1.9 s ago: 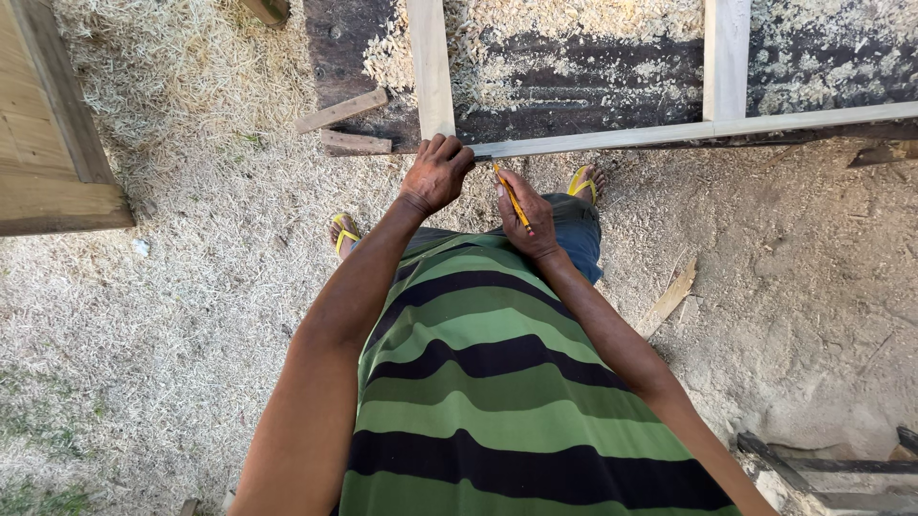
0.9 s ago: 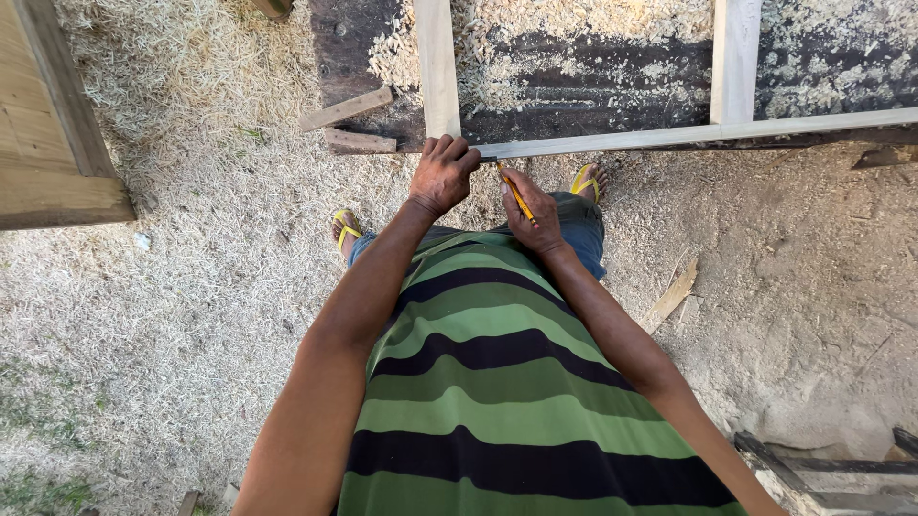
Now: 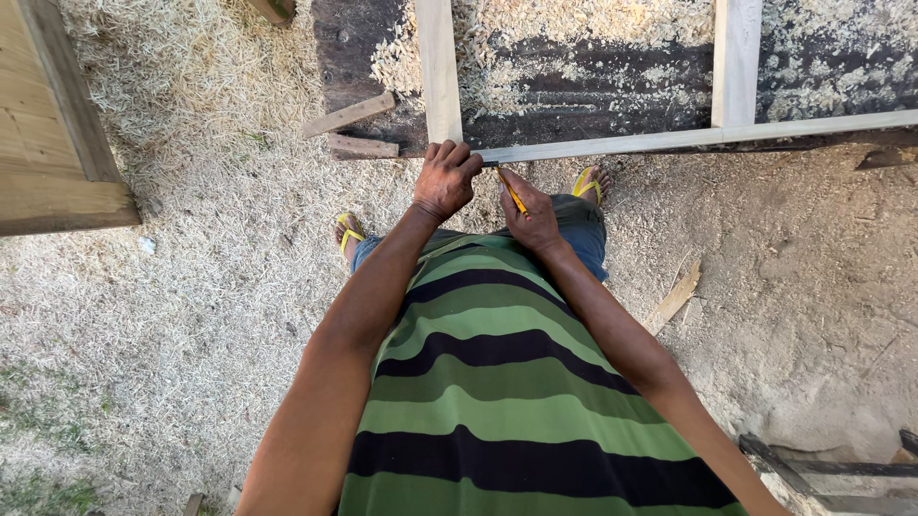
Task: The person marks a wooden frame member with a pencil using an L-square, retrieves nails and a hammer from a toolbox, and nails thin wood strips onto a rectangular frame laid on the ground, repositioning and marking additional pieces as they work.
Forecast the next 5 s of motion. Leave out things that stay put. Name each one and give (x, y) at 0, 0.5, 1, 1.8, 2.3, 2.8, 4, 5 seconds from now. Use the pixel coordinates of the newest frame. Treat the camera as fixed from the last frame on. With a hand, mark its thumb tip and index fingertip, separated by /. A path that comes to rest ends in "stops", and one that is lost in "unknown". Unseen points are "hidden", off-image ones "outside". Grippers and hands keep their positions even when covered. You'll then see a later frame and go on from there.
yellow pencil: (512, 192) (548, 194) (574, 191) outside outside outside outside outside
small metal L-square: (488, 163) (485, 164) (558, 186) outside outside outside hidden hidden
left hand: (479, 164)/(483, 161) (482, 162)/(480, 159) (559, 187)/(555, 177) outside outside outside outside outside
right hand: (491, 175)/(492, 150) (531, 175)/(537, 151) (569, 188)/(581, 184) outside outside outside outside outside

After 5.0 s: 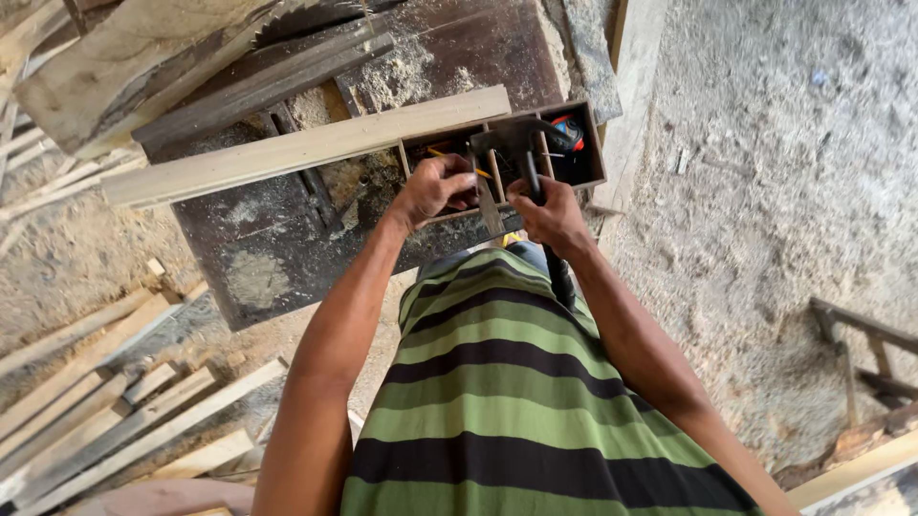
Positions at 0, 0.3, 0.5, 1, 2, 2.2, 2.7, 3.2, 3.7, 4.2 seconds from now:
black claw hammer: (536, 193) (565, 211) (607, 250) (760, 414) outside outside outside outside outside outside
thin metal nail: hidden (539, 209) (594, 245) (760, 411) outside outside outside outside outside hidden
rectangular wooden frame with crosspieces: outside outside outside outside outside outside (904, 497) outside outside outside
left hand: (479, 174)/(483, 177) (535, 229)/(536, 229) (578, 258)/(577, 260) (748, 387)/(751, 384) outside outside outside outside outside outside
right hand: (511, 192)/(511, 189) (544, 210)/(545, 212) (597, 244)/(595, 250) (785, 412)/(777, 417) outside outside outside outside outside outside

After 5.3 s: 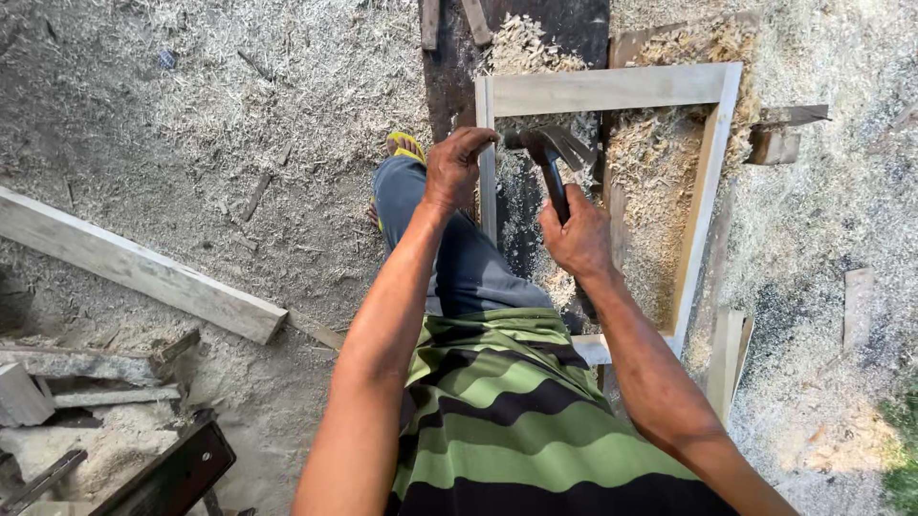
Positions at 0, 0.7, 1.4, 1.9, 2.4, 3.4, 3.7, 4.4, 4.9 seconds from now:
black claw hammer: (559, 201) (555, 199) (536, 198) (545, 199) (549, 203) (569, 199) (535, 196) stops
left hand: (486, 138)/(500, 126) (478, 151)/(499, 127) (482, 146)/(499, 126) (493, 138)/(493, 128) (491, 136)/(495, 125) (496, 174)/(499, 124) stops
right hand: (545, 202)/(558, 205) (542, 205)/(549, 173) (527, 203)/(530, 178) (532, 201)/(541, 185) (535, 207)/(540, 188) (551, 212)/(561, 185) (520, 191)/(530, 185) (530, 202)/(530, 183) (525, 191)/(545, 155)

